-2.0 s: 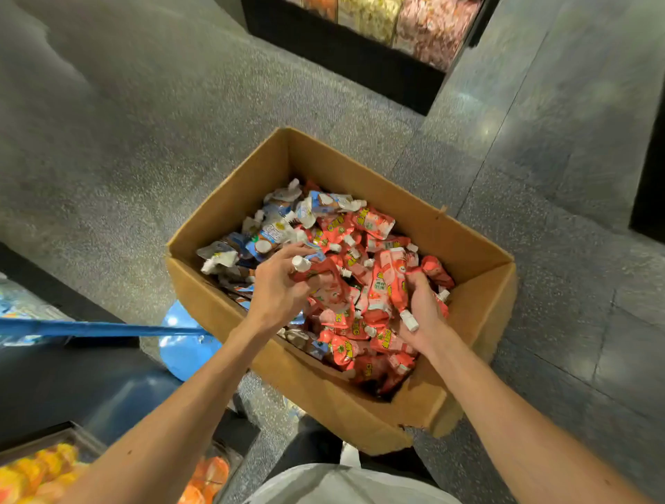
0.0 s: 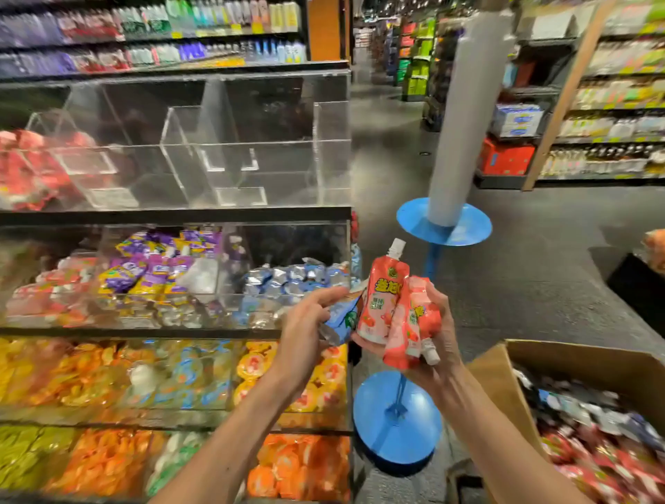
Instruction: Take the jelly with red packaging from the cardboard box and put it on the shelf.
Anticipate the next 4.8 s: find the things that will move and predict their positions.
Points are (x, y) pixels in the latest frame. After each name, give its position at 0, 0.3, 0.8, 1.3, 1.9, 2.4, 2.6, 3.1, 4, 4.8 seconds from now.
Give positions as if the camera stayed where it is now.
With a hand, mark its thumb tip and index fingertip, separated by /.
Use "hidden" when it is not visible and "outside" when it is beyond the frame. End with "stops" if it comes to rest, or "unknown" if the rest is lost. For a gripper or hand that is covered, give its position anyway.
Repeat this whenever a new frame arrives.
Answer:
blue and white jelly pouch: (344, 317) (254, 307) (241, 263) (302, 293) (301, 300) hidden hidden hidden hidden hidden
red jelly pouch: (381, 297) (297, 293) (290, 256) (335, 241) (314, 251) (191, 249) (59, 249) outside outside (19, 115)
red jelly pouch: (403, 330) (310, 317) (298, 275) (347, 255) (329, 262) (200, 257) (71, 259) outside outside (41, 151)
red jelly pouch: (424, 315) (316, 299) (298, 257) (351, 234) (331, 238) (200, 233) (59, 230) outside outside outside
left hand: (329, 318)/(351, 294) (268, 326)/(266, 294) (245, 276)/(250, 250) (294, 297)/(305, 290) (300, 286)/(308, 283) (211, 285)/(201, 248) (93, 296)/(73, 252) outside outside (51, 143)/(68, 124)
right hand: (409, 283)/(375, 286) (331, 282)/(282, 286) (319, 241)/(288, 246) (361, 222)/(334, 229) (336, 232)/(318, 242) (198, 233)/(181, 250) (66, 233)/(44, 247) outside outside (19, 105)/(30, 109)

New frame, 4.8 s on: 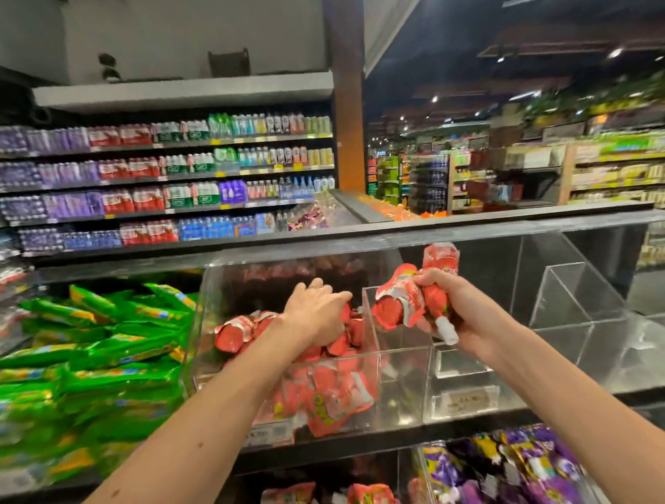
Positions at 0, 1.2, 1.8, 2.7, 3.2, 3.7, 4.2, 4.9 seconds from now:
red jelly pouch: (398, 298) (351, 284) (336, 313) hidden hidden hidden hidden hidden
red jelly pouch: (439, 283) (425, 267) (408, 279) (265, 335) (270, 339) (297, 387) hidden hidden
left hand: (339, 319)/(348, 291) (358, 285)/(355, 271) (340, 298)/(353, 278) (234, 366)/(237, 348) (250, 350)/(237, 356) outside outside outside
right hand: (410, 285)/(408, 288) (396, 265)/(398, 272) (395, 272)/(390, 281) (277, 372)/(282, 354) (292, 341)/(299, 344) outside outside outside

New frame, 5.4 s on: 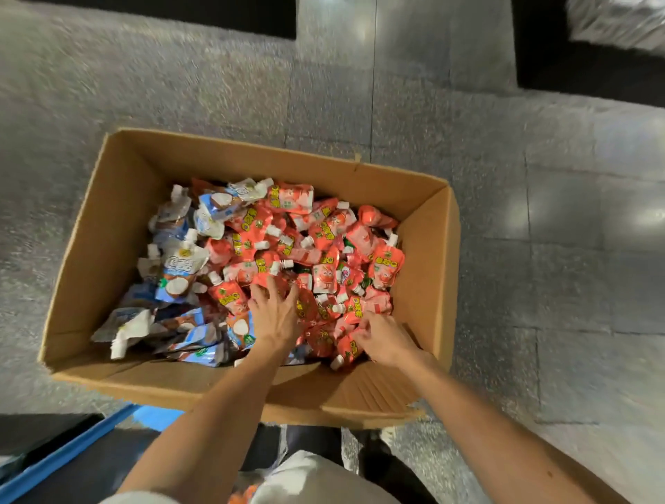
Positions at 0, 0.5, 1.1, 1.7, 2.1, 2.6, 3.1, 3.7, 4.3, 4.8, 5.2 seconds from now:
red jelly pouch: hidden hidden hidden (292, 303) (288, 304) outside hidden hidden hidden hidden hidden
red jelly pouch: hidden hidden hidden (341, 315) (351, 293) hidden hidden hidden hidden hidden hidden
red jelly pouch: hidden hidden hidden hidden (362, 317) outside hidden hidden hidden hidden hidden
left hand: (307, 320)/(293, 282) (284, 332)/(302, 300) (304, 305)/(309, 286) (296, 295)/(294, 284) (280, 287)/(281, 281) outside/(129, 439) unknown
right hand: (358, 331)/(361, 330) (368, 337)/(368, 306) (361, 367)/(362, 294) (334, 331)/(345, 318) (339, 277)/(331, 284) unknown

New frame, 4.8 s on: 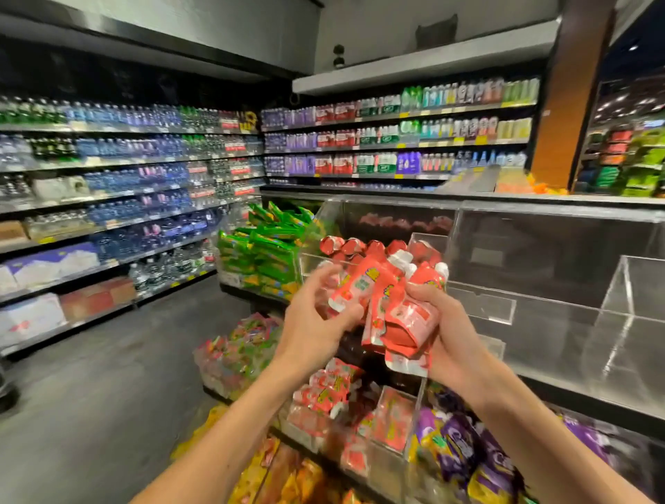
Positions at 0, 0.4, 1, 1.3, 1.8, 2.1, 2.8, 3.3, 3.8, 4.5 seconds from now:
red jelly pouch: (359, 286) (332, 221) (346, 244) hidden hidden hidden hidden hidden hidden hidden
red jelly pouch: (383, 307) (365, 233) (353, 228) (345, 222) (344, 219) (352, 217) (365, 235) hidden hidden hidden
red jelly pouch: (412, 322) (386, 251) (373, 243) (368, 230) (374, 219) (386, 214) (384, 235) (378, 228) (354, 209) (332, 267)
red jelly pouch: (408, 351) (377, 269) (361, 259) (360, 249) (365, 241) (381, 236) (387, 252) (386, 246) (390, 234) (375, 225)
left hand: (365, 305)/(348, 270) (331, 236)/(339, 217) (349, 239)/(356, 232) (342, 236)/(362, 208) (342, 229)/(350, 216) (352, 216)/(357, 208) (368, 233)/(371, 223) (365, 246)/(379, 210) (346, 219)/(346, 207) (318, 262)/(322, 255)
right hand: (397, 286)/(374, 292) (376, 223)/(377, 226) (362, 215)/(357, 222) (362, 207)/(349, 212) (369, 200)/(350, 214) (372, 195)/(370, 208) (373, 212)/(375, 224) (383, 196)/(371, 223) (376, 233)/(377, 236) (369, 227)/(372, 234)

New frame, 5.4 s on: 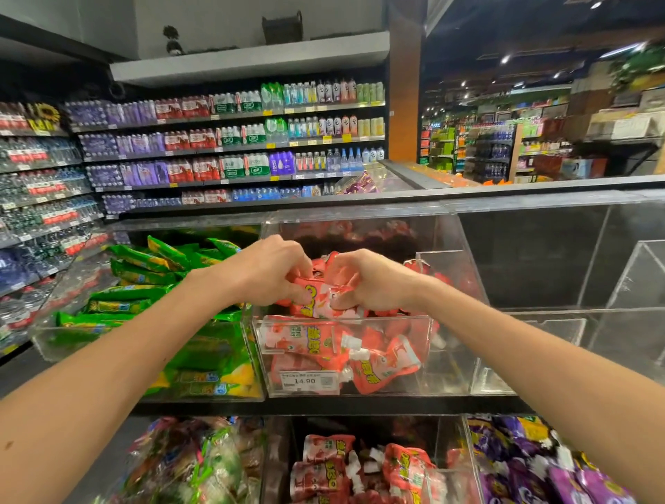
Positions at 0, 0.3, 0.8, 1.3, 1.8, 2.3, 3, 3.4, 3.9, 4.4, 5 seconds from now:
red jelly pouch: (322, 296) (313, 305) (321, 311) hidden hidden hidden hidden hidden hidden hidden hidden
left hand: (316, 299)/(308, 289) (303, 310)/(296, 296) (307, 305)/(303, 296) outside unknown
right hand: (332, 305)/(325, 287) (331, 311)/(333, 300) (344, 286)/(346, 294) outside unknown

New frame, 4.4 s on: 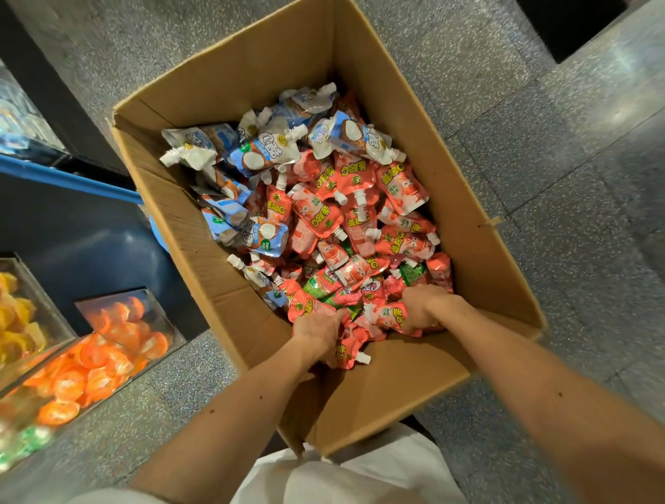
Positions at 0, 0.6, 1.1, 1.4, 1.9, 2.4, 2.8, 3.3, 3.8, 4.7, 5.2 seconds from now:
red jelly pouch: (306, 306) (314, 273) hidden hidden hidden hidden hidden hidden hidden hidden hidden
bunch of red jelly pouches: (395, 315) (445, 291) hidden hidden hidden hidden hidden hidden hidden hidden hidden
left hand: (334, 365)/(341, 311) (319, 310)/(308, 249) unknown
right hand: (404, 332)/(412, 316) (431, 291)/(413, 277) unknown

